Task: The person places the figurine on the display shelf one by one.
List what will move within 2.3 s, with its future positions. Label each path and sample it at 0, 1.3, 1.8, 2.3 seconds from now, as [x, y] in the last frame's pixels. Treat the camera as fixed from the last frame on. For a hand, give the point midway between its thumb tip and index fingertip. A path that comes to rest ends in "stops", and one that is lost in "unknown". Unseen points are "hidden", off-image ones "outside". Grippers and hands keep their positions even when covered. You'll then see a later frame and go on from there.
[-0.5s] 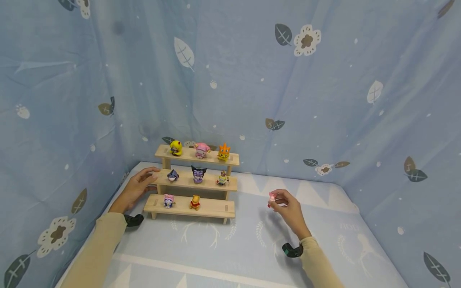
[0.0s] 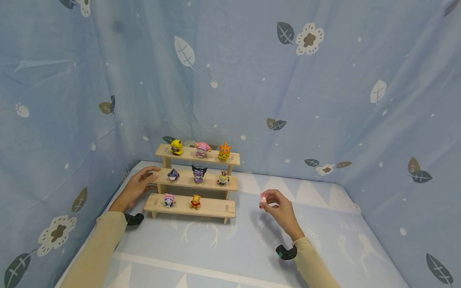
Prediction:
small pink figurine: [263, 200] [235, 203] [226, 202] [221, 203]
right hand: [260, 199] [231, 201] [222, 202] [218, 202]

